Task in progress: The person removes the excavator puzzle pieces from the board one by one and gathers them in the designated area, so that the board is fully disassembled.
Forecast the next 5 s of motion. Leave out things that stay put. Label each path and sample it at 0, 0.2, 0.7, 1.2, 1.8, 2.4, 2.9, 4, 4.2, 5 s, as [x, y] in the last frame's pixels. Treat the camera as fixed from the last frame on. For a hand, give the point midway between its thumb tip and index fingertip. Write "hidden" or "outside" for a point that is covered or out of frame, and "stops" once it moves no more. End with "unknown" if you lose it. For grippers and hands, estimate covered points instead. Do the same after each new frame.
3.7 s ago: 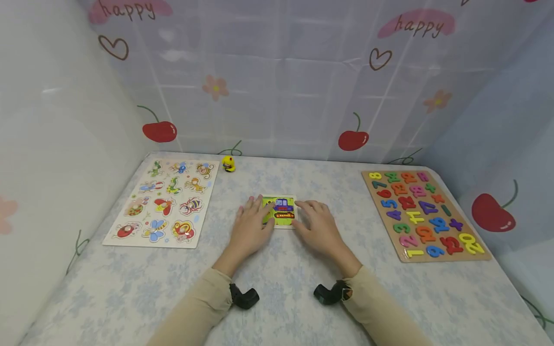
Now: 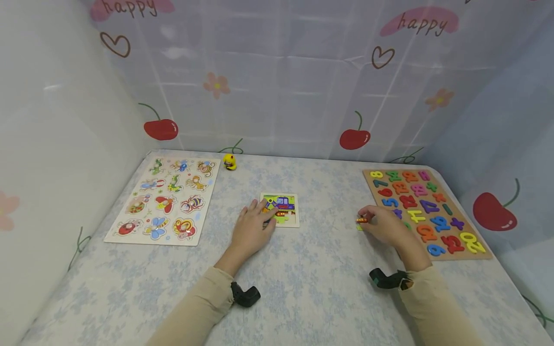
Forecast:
green jigsaw piece with dark track edge: [281, 219] [281, 219] [281, 219] [281, 219] [281, 219] [280, 219] [277, 216] [333, 216] stops
right hand: [361, 221] [361, 222] [346, 212] [309, 213] [287, 218] [285, 218] [285, 216] [341, 213] [341, 214] [335, 214]

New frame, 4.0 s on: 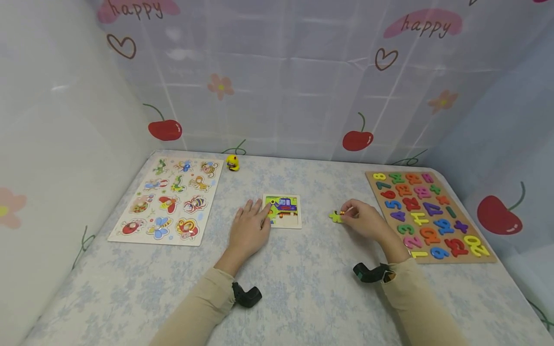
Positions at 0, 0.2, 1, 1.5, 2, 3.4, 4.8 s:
green jigsaw piece with blue corner: [273, 221] [273, 221] [273, 221] [273, 221] [273, 221] [269, 217] [313, 212]
left hand: [272, 210] [272, 210] [272, 210] [267, 208] [265, 200] unknown
right hand: [343, 215] [343, 215] [337, 216] [308, 213] [290, 220] [275, 219] [320, 212]

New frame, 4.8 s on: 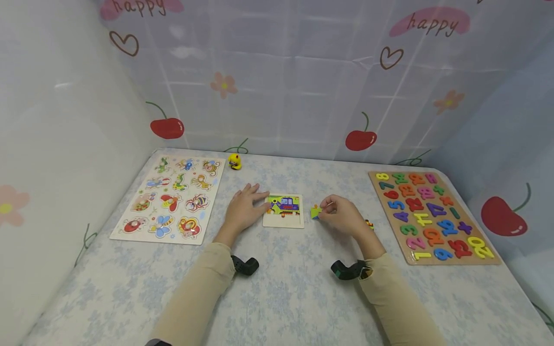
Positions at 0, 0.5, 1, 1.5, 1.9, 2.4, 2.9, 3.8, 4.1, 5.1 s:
green jigsaw piece with purple cab rear: [294, 201] [294, 201] [294, 201] [294, 201] [294, 201] [295, 205] [295, 204] [333, 185] [354, 186] [357, 188]
right hand: [322, 212] [323, 212] [318, 206] [311, 204] [301, 205] [295, 206] [295, 205] [337, 185] [358, 185] [359, 186]

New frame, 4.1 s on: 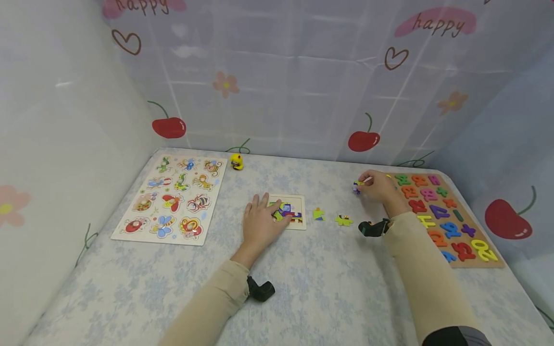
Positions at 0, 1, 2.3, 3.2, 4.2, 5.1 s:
green jigsaw piece with blue cab window: [287, 207] [287, 207] [285, 206] [285, 204] [340, 186] [338, 183]
right hand: [361, 186] [361, 187] [290, 207] [292, 205] [347, 187] [336, 184]

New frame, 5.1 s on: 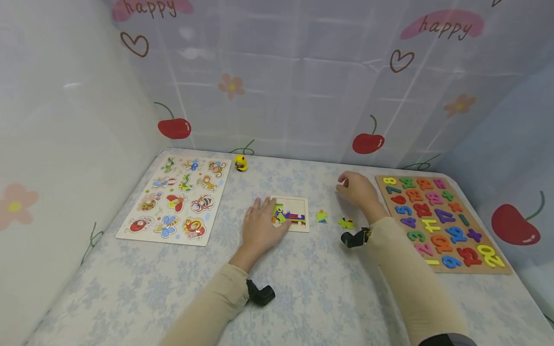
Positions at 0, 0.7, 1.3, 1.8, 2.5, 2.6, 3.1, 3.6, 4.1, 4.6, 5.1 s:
green jigsaw piece with excavator arm joint: [279, 208] [279, 208] [276, 208] [277, 208] [276, 206] [277, 203] [314, 186] [322, 185] stops
right hand: [340, 186] [297, 196] [281, 208] [281, 207] [279, 205] [281, 203] [315, 185] [325, 184] [325, 182] [311, 196] [302, 221]

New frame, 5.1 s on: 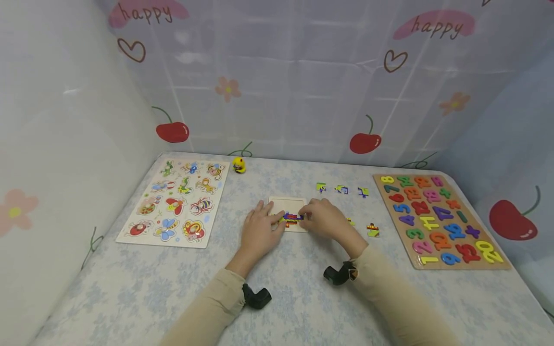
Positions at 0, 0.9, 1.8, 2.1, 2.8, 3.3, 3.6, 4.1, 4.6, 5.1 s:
purple and red jigsaw piece: [299, 217] [300, 217] [332, 207] [357, 205] [365, 209] stops
right hand: [301, 221] [301, 219] [337, 206] [361, 204] [370, 208] [368, 208] [355, 204] [317, 209] [292, 218] [289, 220]

